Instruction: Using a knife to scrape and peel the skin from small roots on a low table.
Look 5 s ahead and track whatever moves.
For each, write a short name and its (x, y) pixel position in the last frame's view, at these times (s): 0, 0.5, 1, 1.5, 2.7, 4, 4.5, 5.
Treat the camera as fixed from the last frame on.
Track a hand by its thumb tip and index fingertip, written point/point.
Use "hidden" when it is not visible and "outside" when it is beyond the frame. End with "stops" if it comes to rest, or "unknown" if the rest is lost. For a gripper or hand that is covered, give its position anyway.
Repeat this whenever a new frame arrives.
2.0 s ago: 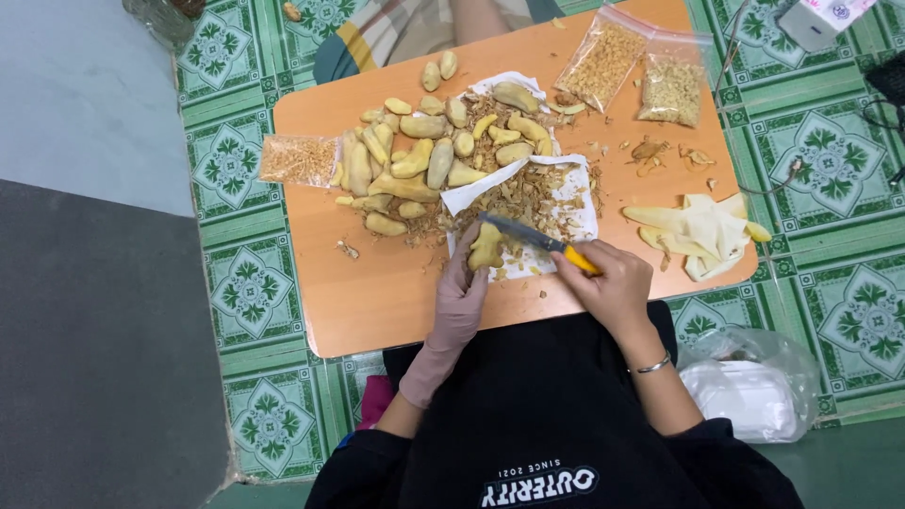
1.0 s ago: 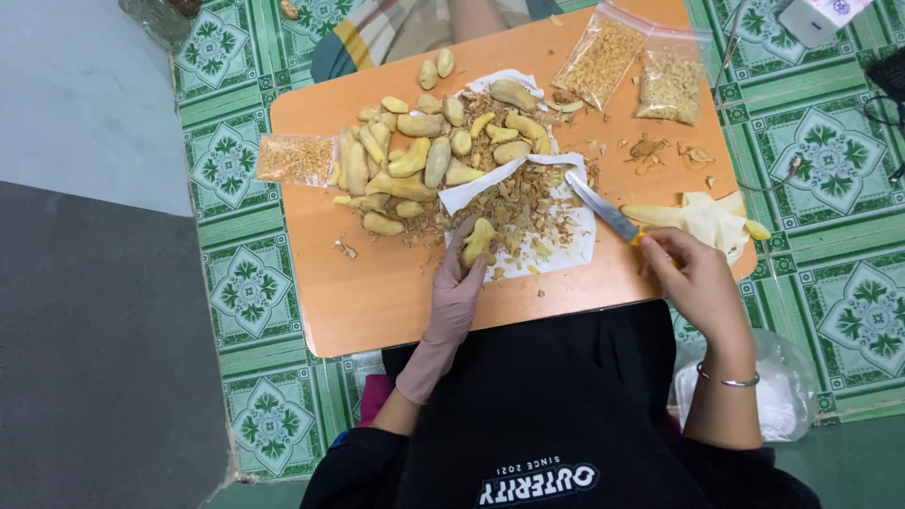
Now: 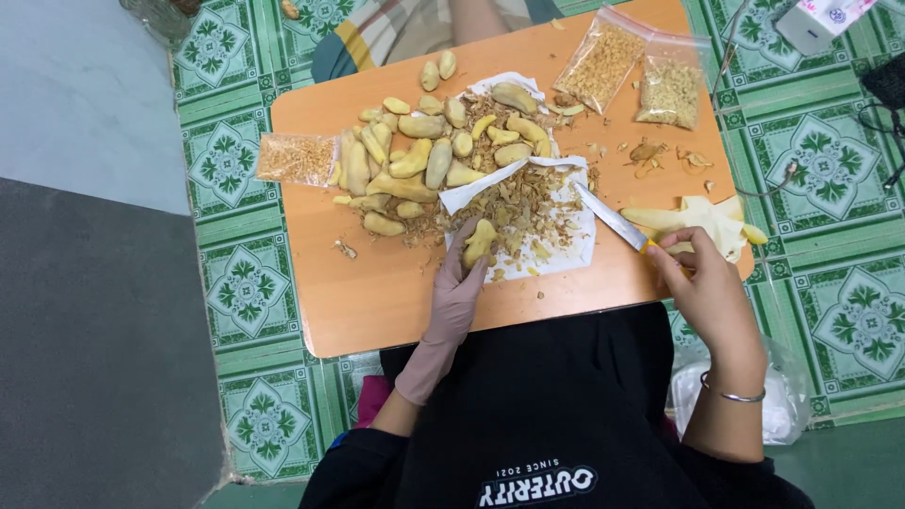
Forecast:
yellow-handled knife: (635, 238) (641, 242) (622, 241) (642, 255) (546, 261) (549, 264) (556, 260) (637, 232)
left hand: (487, 263)/(475, 223) (487, 262)/(475, 222) (488, 263)/(476, 221) (487, 263)/(475, 221) (483, 259)/(460, 213) (493, 263)/(474, 217) stops
right hand: (652, 254)/(664, 253) (667, 278)/(676, 259) (650, 274)/(656, 251) (676, 296)/(680, 266) (568, 246)/(579, 265) (575, 240)/(587, 270) (591, 236)/(598, 273) (627, 255)/(659, 229)

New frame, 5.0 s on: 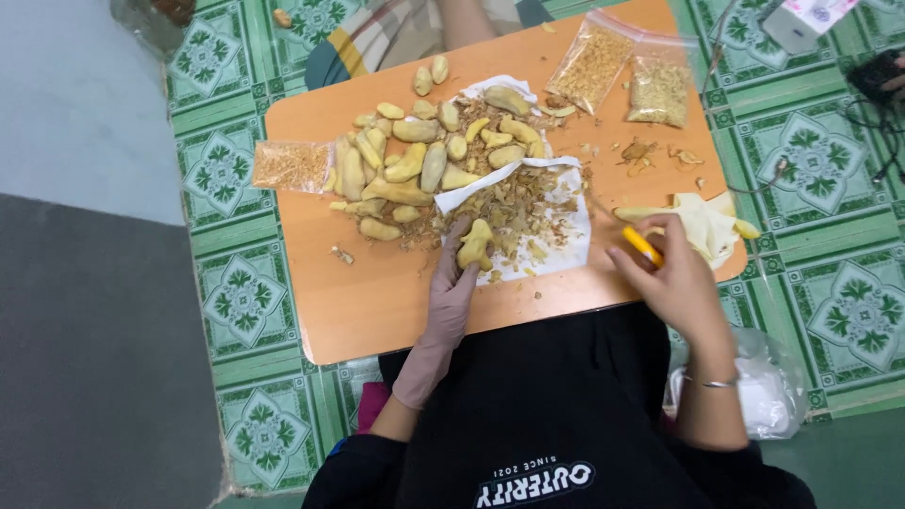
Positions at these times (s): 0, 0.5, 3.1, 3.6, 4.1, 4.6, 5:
yellow-handled knife: (622, 228) (639, 252) (581, 254) (581, 254) (581, 254) (600, 251) (624, 248)
knobby branched ginger root: (475, 245) (476, 244) (458, 258) (397, 222) (427, 180) (450, 180) (469, 179)
left hand: (476, 260)/(463, 221) (479, 268)/(466, 223) (467, 274)/(452, 230) (411, 240)/(391, 200) (429, 204)/(426, 162) (497, 120)/(517, 89) (492, 101)/(498, 102)
right hand: (615, 252)/(644, 227) (664, 273)/(659, 282) unknown

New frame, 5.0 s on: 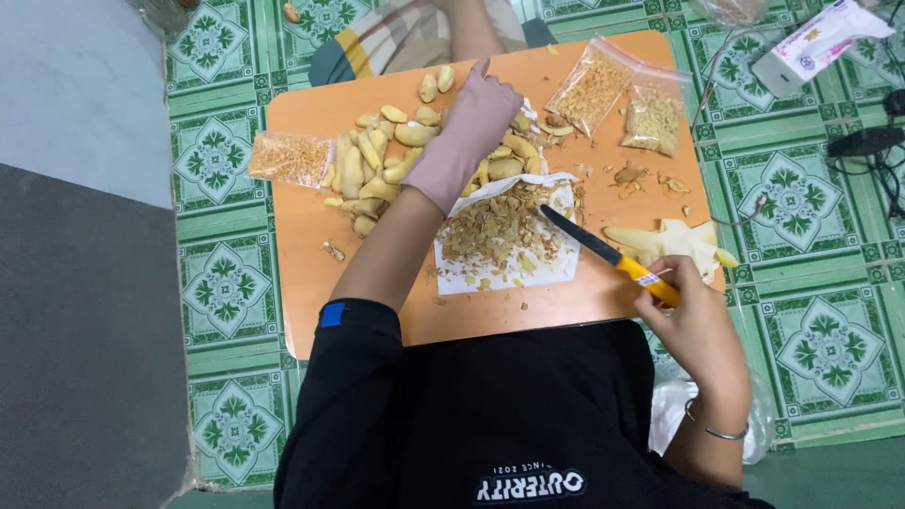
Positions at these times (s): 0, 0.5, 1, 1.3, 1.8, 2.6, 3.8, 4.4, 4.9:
yellow-handled knife: (611, 256) (637, 240) (582, 251) (555, 264) (568, 259) (569, 258) (543, 284) stops
elongated ginger root: (518, 119) (513, 100) (480, 223) (481, 232) (484, 246) (482, 259) (488, 267) stops
left hand: (494, 104)/(500, 106) (495, 112)/(513, 84) (494, 231)/(491, 194) (484, 243)/(482, 205) (488, 254)/(486, 221) (490, 266)/(481, 235) (510, 281)/(501, 239) (511, 275)/(504, 239) (510, 271)/(503, 240)
right hand: (646, 301)/(657, 271) (653, 268)/(664, 252) (595, 269)/(593, 264) (568, 279)/(574, 273) (580, 275)/(584, 272) (579, 274)/(583, 271) (555, 296)/(565, 289) (554, 295)/(565, 286) (552, 291)/(566, 282)

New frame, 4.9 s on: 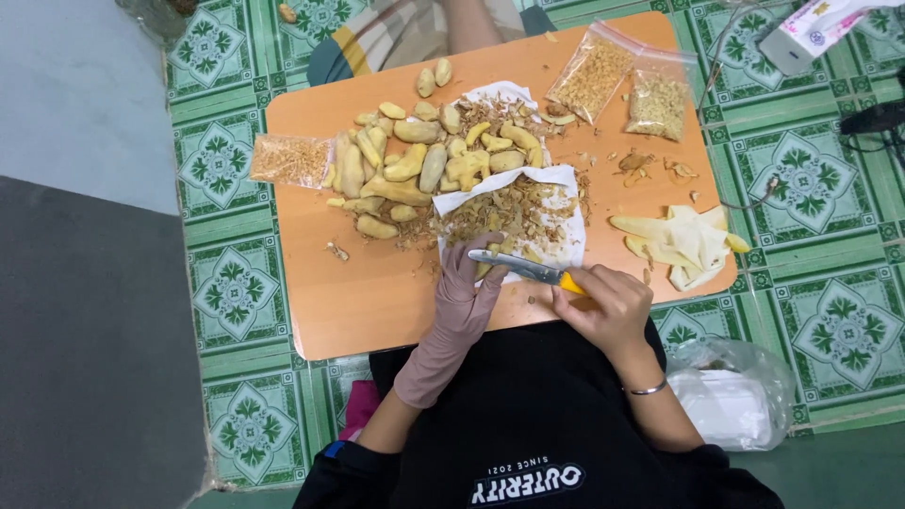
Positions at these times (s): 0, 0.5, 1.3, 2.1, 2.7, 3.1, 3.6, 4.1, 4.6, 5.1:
yellow-handled knife: (544, 274) (541, 270) (528, 267) (529, 266) (532, 268) (536, 267) (557, 254) (528, 274) (535, 257) (539, 259)
elongated ginger root: (488, 260) (500, 260) (500, 259) (506, 259) (503, 266) (512, 277) (493, 259) (496, 251) (488, 256) (485, 254)
left hand: (512, 266)/(503, 234) (521, 269)/(512, 233) (512, 272)/(510, 238) (518, 273)/(515, 231) (520, 273)/(515, 242) (528, 283)/(523, 248) (503, 269)/(496, 229) (505, 263)/(497, 221) (500, 266)/(486, 229) (498, 265)/(487, 226)
right hand: (556, 284)/(570, 274) (551, 280)/(564, 271) (538, 278)/(553, 267) (539, 279)/(550, 266) (543, 280)/(553, 268) (546, 277)/(555, 268) (569, 266)/(569, 263) (538, 283)/(553, 277) (544, 272)/(557, 266) (546, 270)/(556, 265)

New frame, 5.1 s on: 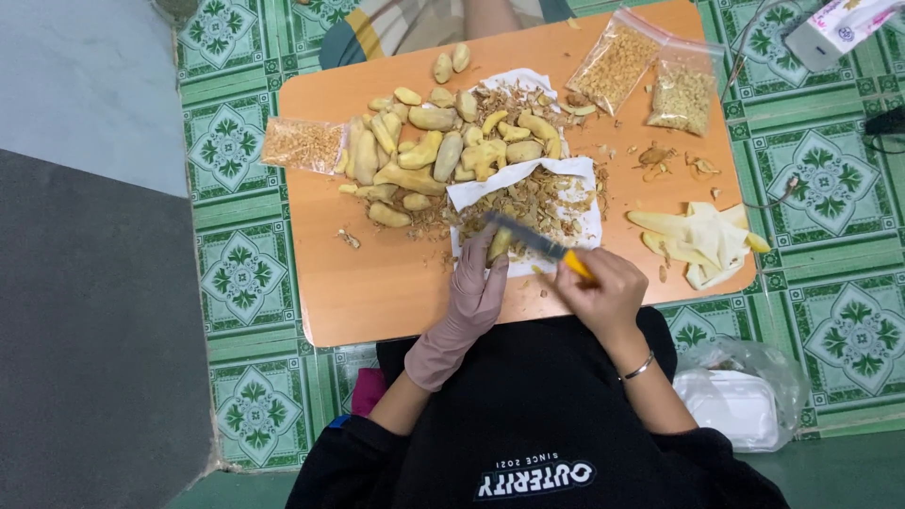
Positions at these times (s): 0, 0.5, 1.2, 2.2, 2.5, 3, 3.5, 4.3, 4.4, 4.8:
yellow-handled knife: (553, 250) (548, 258) (541, 260) (560, 250) (534, 265) (538, 262) (531, 270) (536, 267) (538, 266) (542, 259)
elongated ginger root: (499, 243) (491, 241) (484, 243) (478, 246) (476, 240) (477, 248) stops
left hand: (512, 255)/(502, 215) (498, 252)/(486, 214) stops
right hand: (560, 261)/(570, 257) (557, 269)/(568, 266) (548, 270)/(564, 265) (573, 261)/(575, 260) (547, 277)/(561, 267) (547, 273)/(562, 266) (543, 278)/(555, 269) (549, 277)/(562, 272) stops

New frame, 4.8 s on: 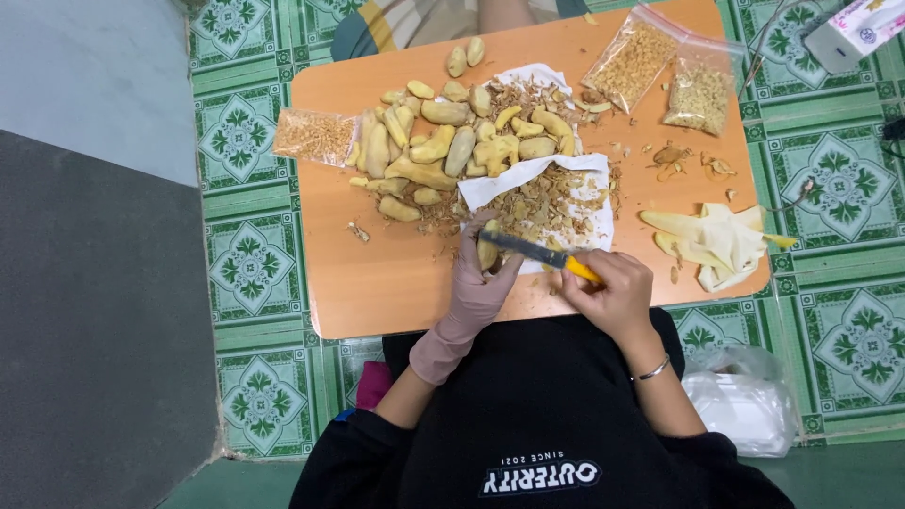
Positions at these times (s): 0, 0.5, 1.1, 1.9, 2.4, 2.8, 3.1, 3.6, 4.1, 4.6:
left hand: (519, 250)/(492, 208) (520, 246)/(493, 213) (520, 237)/(492, 210) (504, 240)/(481, 194) (512, 245)/(477, 194) (510, 238)/(482, 194) (517, 238)/(488, 201) (523, 244)/(488, 195) (520, 242)/(495, 205) (519, 242)/(493, 209)

